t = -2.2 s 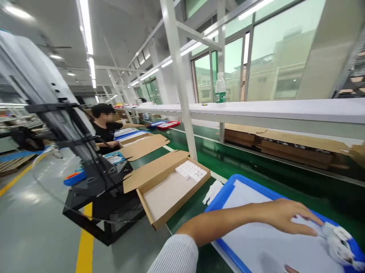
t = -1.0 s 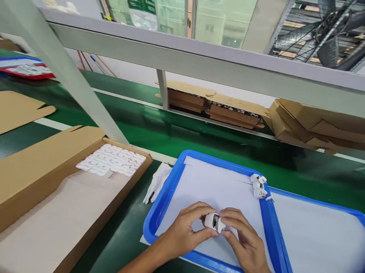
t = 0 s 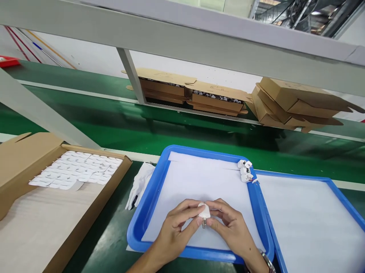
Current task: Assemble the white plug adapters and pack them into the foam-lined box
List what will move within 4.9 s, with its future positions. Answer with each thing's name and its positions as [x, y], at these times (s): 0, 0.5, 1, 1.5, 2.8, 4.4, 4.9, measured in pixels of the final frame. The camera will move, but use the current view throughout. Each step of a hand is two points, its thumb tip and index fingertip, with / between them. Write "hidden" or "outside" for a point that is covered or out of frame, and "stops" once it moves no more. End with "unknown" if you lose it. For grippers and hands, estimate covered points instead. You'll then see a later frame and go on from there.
white plug adapter: [204, 212] [204, 214] [204, 217] [204, 220] [203, 217] [113, 192] [73, 189]
left hand: [200, 219]/[208, 207] [200, 223]/[208, 209] [200, 226]/[206, 215] [200, 228]/[206, 215] [198, 226]/[207, 212] [118, 198]/[114, 184] [83, 191]/[78, 183]

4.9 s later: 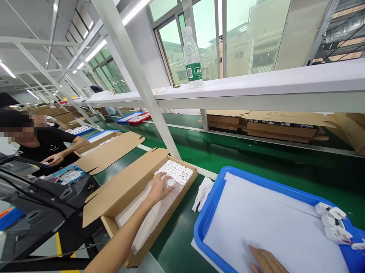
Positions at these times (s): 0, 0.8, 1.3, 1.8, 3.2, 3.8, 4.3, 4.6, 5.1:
white plug adapter: hidden hidden [337, 226] [321, 234] [261, 236] [261, 233] [260, 238] [263, 238] [265, 237]
left hand: [174, 185]/[172, 179] [239, 182]/[236, 175] [345, 247]/[338, 210] [332, 252]/[326, 233] [264, 240]/[269, 228] [261, 238]/[265, 233] [261, 237]/[263, 233] [263, 241]/[268, 233] [264, 244]/[269, 234]

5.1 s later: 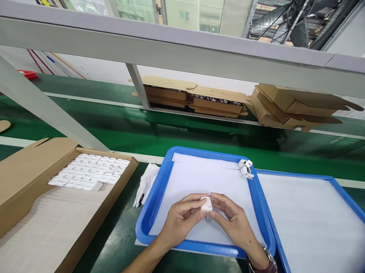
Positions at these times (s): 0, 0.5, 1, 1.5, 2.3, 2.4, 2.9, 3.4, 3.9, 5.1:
white plug adapter: [206, 205] [207, 206] [206, 205] [205, 208] [208, 211] [208, 211] [209, 211] [208, 208] [190, 204] hidden
left hand: [205, 212]/[209, 202] [204, 212]/[211, 205] [207, 212]/[210, 196] [211, 218]/[212, 200] [206, 212]/[212, 206] [205, 212]/[212, 207] [207, 211]/[212, 207] [209, 217]/[213, 198] [191, 212]/[191, 196] [137, 159]/[135, 147]
right hand: [211, 212]/[209, 195] [211, 212]/[207, 198] [214, 202]/[209, 192] [212, 207]/[206, 198] [210, 212]/[204, 201] [210, 213]/[203, 201] [211, 211]/[205, 202] [212, 206]/[207, 195] [213, 204]/[207, 198] [207, 214]/[201, 219]

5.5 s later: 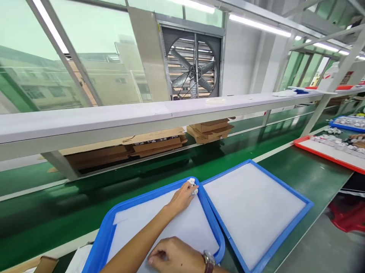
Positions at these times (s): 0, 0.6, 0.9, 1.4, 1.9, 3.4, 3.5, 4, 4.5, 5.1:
white plug adapter: [194, 190] [150, 214] [144, 237] [146, 245] [145, 249] [139, 254] [147, 250] stops
left hand: [196, 196]/[198, 190] [155, 214]/[153, 200] [146, 242]/[148, 225] [144, 252]/[148, 233] [141, 249]/[146, 241] [139, 252]/[137, 256] [143, 254]/[142, 255] unknown
right hand: [150, 264]/[144, 269] [158, 239]/[156, 227] [150, 245]/[149, 233] [151, 247]/[147, 241] [153, 249]/[141, 244] [152, 261]/[143, 257] [153, 265]/[147, 259] unknown

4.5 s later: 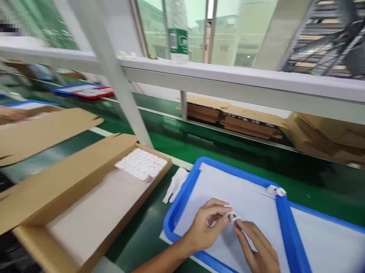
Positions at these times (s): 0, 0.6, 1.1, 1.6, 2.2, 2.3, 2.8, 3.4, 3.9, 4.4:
white plug adapter: [232, 218] [233, 219] [237, 223] [242, 227] [238, 228] [238, 229] [238, 226] [219, 208] [145, 179] [148, 177]
right hand: [241, 239]/[236, 226] [241, 228]/[239, 217] unknown

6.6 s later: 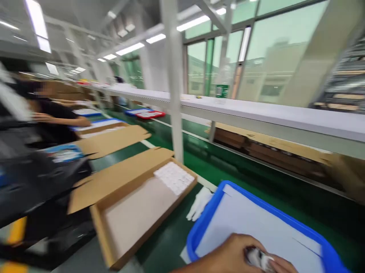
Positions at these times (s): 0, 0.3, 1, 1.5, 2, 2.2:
white plug adapter: [259, 259] [265, 259] [268, 263] [267, 266] [267, 262] [269, 265]
left hand: outside/[271, 260] outside/[273, 261] [265, 270]/[275, 259] outside/[278, 264] outside/[272, 254] outside/[275, 263]
right hand: [253, 254]/[247, 238] outside/[275, 267] outside/[272, 263] outside/[269, 267] outside/[276, 266] outside/[277, 269]

